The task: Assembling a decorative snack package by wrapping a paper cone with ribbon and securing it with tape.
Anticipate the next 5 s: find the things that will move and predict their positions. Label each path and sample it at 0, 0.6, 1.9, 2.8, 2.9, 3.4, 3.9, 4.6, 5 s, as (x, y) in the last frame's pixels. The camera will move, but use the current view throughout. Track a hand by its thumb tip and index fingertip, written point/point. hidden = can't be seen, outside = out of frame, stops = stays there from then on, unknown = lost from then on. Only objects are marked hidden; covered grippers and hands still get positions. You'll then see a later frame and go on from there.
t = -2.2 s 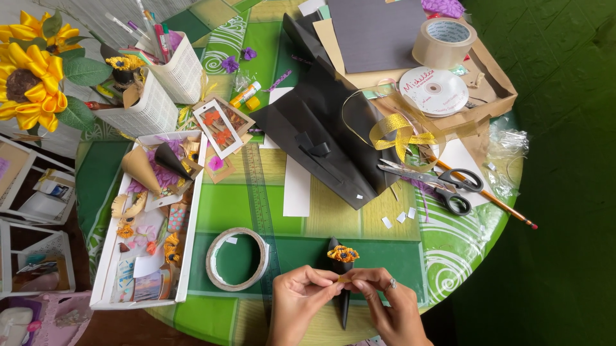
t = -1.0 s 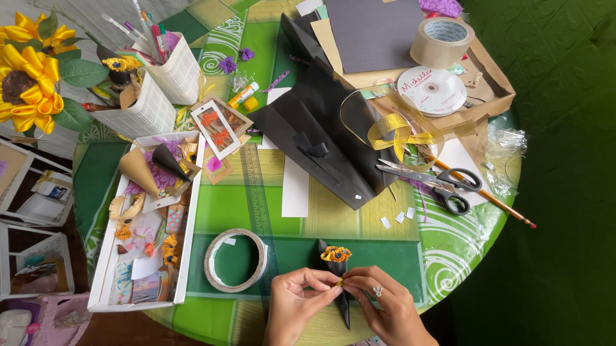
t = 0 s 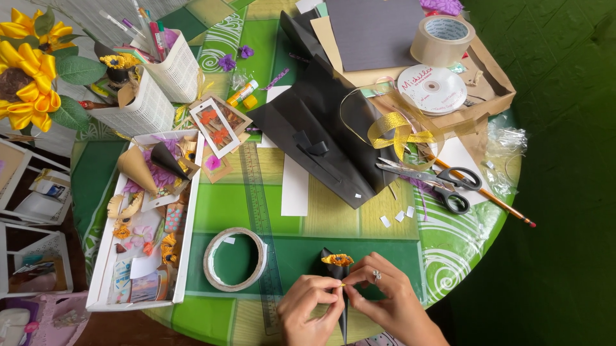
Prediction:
black paper cone bouquet with sunflowers: (338, 275) (340, 277) (355, 293) (354, 304) (355, 305) (361, 310) (357, 307) (344, 279) (342, 273)
small gold ribbon bow: (342, 285) (344, 290) (364, 323) (360, 335) (361, 337) (364, 344) (365, 343) (354, 301) (348, 281)
left hand: (341, 284)/(336, 302) (345, 296)/(341, 289) (363, 331)/(366, 323) (362, 337)/(355, 328) (357, 342)/(355, 329) outside/(353, 328) (322, 339)/(339, 322) (349, 306)/(353, 296) (338, 279)/(339, 273)
right hand: (343, 288)/(348, 289) (350, 296)/(346, 297) (381, 325)/(358, 312) (364, 329)/(379, 332) (366, 325)/(383, 335) (372, 345)/(380, 342) outside/(370, 331) (362, 296)/(358, 301) (352, 280)/(352, 284)

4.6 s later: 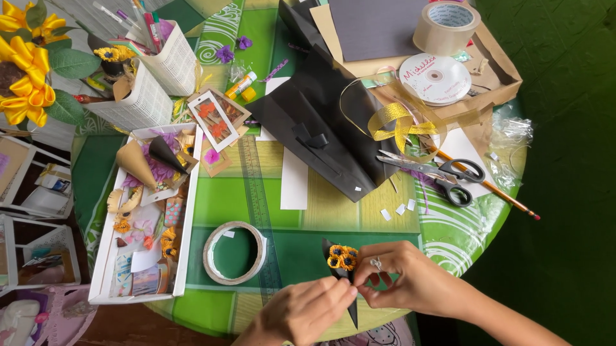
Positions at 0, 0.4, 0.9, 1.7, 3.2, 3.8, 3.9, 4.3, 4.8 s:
black paper cone bouquet with sunflowers: (344, 273) (342, 267) (342, 261) (342, 259) (346, 255) (349, 260) (349, 259) (349, 259) (349, 254)
small gold ribbon bow: (354, 295) (348, 275) (344, 264) hidden (344, 261) (348, 266) (348, 266) (348, 267) (347, 260)
left hand: (348, 300)/(352, 290) (338, 273)/(339, 267) (333, 269)/(335, 266) (340, 271)/(343, 264) (336, 272)/(337, 268) (340, 280)/(343, 265) (342, 278)/(343, 268) (343, 278)/(343, 272) (330, 270)/(333, 268)
right hand: (361, 290)/(357, 295) (352, 274)/(352, 278) (347, 269)/(356, 271) (345, 271)/(351, 273) (351, 261)/(356, 265) (358, 262)/(357, 264) (357, 264)/(357, 266) (357, 266)/(357, 267) (360, 256)/(368, 260)

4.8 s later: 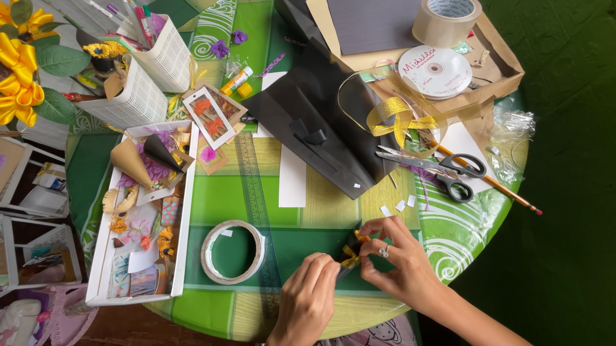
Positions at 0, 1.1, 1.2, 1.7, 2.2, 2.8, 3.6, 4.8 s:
left hand: (332, 268)/(335, 266) (341, 276)/(333, 274) (338, 278)/(331, 264) (340, 271)/(339, 259) (343, 268)/(342, 260) (340, 269)/(340, 274) (335, 268)/(336, 274) (349, 261)/(348, 261)
right hand: (363, 254)/(370, 258) (354, 264)/(358, 268) (354, 264)/(357, 269) (360, 258)/(361, 262) (362, 262)/(362, 268) (363, 258)/(367, 263) (362, 252)/(370, 255) (353, 258)/(354, 256)

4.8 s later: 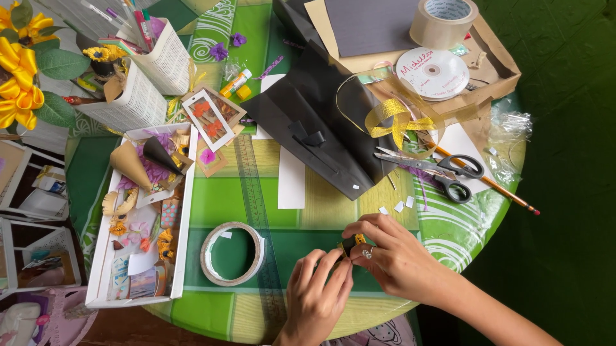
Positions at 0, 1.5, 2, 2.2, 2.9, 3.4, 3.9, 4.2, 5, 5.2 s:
black paper cone bouquet with sunflowers: (350, 247) (345, 249) (333, 245) (338, 248) (336, 258) (348, 254) (357, 262) (354, 250) (328, 181) (330, 160)
small gold ribbon bow: hidden (343, 256) (333, 249) (341, 257) (357, 265) (358, 267) (365, 278) (361, 265) (351, 218) (347, 205)
left hand: (348, 262)/(346, 262) (336, 269)/(336, 273) (324, 261)/(329, 243) (336, 262)/(348, 250) (354, 275)/(359, 251) (351, 270)/(351, 242) (357, 278)/(361, 255) (353, 269)/(360, 240) (353, 198)/(339, 159) (355, 182)/(330, 140)
right hand: (351, 259)/(353, 257) (356, 246)/(361, 256) (363, 236)/(341, 242) (356, 255)/(343, 242) (369, 279)/(375, 276) (377, 285)/(379, 272) (373, 282)/(376, 281) (379, 272)/(380, 259) (363, 210)/(367, 188) (328, 176)/(324, 130)

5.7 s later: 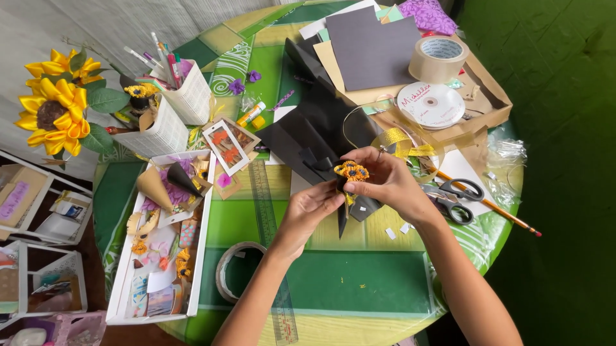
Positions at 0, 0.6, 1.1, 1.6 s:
right hand: (342, 192)/(342, 161) (338, 196)/(339, 157) (349, 196)/(341, 148) (345, 185)/(355, 138)

